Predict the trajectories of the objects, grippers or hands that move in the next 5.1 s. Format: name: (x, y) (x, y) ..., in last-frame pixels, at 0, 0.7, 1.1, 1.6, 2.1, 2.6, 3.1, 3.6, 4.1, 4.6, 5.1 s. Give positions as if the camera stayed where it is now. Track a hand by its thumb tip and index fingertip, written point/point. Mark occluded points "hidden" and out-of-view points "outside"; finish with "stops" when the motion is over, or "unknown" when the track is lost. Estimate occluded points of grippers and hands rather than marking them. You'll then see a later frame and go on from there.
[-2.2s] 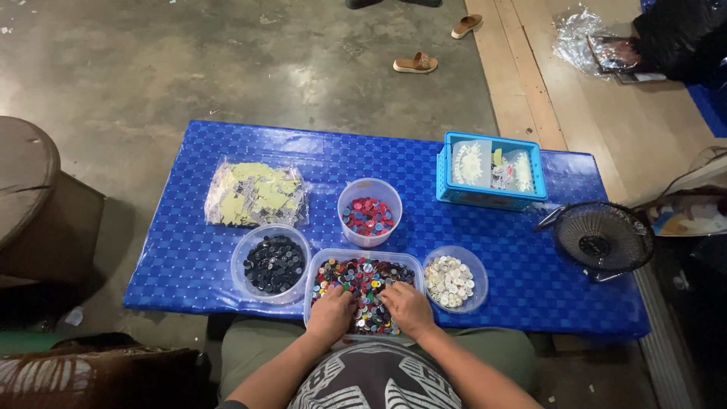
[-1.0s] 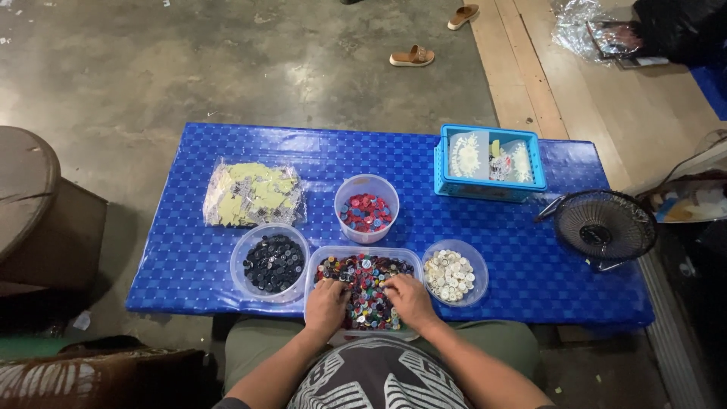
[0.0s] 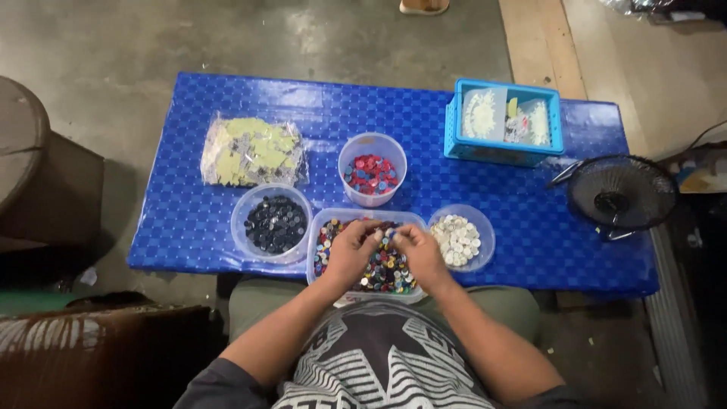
small white button: (378, 235) (382, 258) (382, 257) (381, 256) hidden hidden hidden hidden hidden hidden hidden
small blue button: hidden hidden hidden (389, 253) (474, 231) (476, 239) (414, 194) hidden hidden hidden hidden
left hand: (379, 234)/(380, 224) (385, 258)/(386, 249) (383, 258)/(383, 248) (381, 259)/(384, 244) (357, 252)/(359, 246) (352, 258)/(354, 252) (353, 258)/(353, 252) (353, 260)/(354, 250) (361, 264)/(355, 246) stops
right hand: (396, 236)/(391, 235) (388, 257)/(388, 264) (390, 253)/(388, 257) (386, 253)/(385, 250) (470, 236)/(472, 231) (475, 238)/(476, 237) (420, 186)/(416, 189) (389, 253)/(385, 238) (385, 185)/(382, 180) (373, 177)/(374, 179) (373, 175)/(374, 175)

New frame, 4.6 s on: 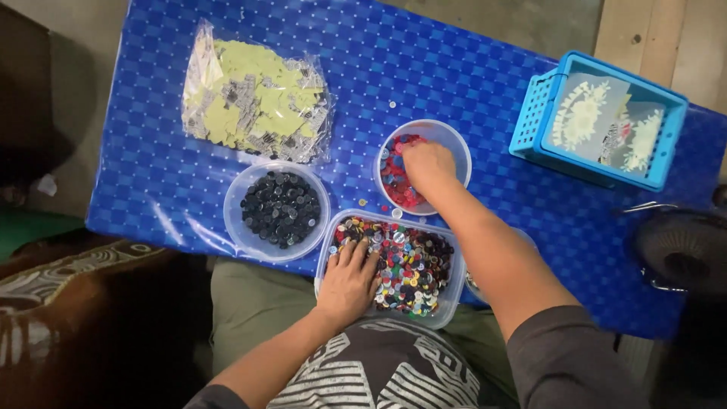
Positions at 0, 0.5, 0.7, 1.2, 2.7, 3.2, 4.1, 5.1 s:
left hand: (378, 281)/(376, 254) (376, 281)/(376, 254) (379, 277)/(376, 251) (379, 276)/(375, 250) (381, 276)/(372, 259) (376, 265)/(370, 255) (367, 251)/(364, 250) (386, 252)/(389, 251)
right hand: (411, 161)/(411, 161) (414, 165)/(414, 161) (405, 178)/(389, 183) (405, 184)/(400, 186) (407, 278)/(410, 265) (488, 343)/(490, 353) (411, 280)/(412, 272) (410, 281)/(412, 275)

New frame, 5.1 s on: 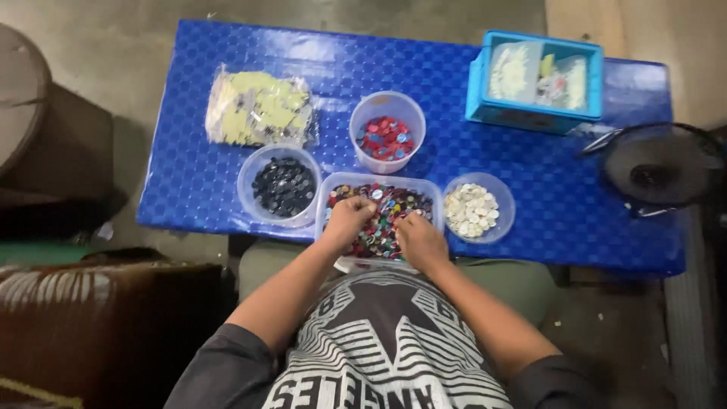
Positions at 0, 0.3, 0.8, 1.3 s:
left hand: (372, 209)/(375, 211) (363, 197)/(367, 202) (357, 197)/(360, 195) (362, 206)/(363, 202)

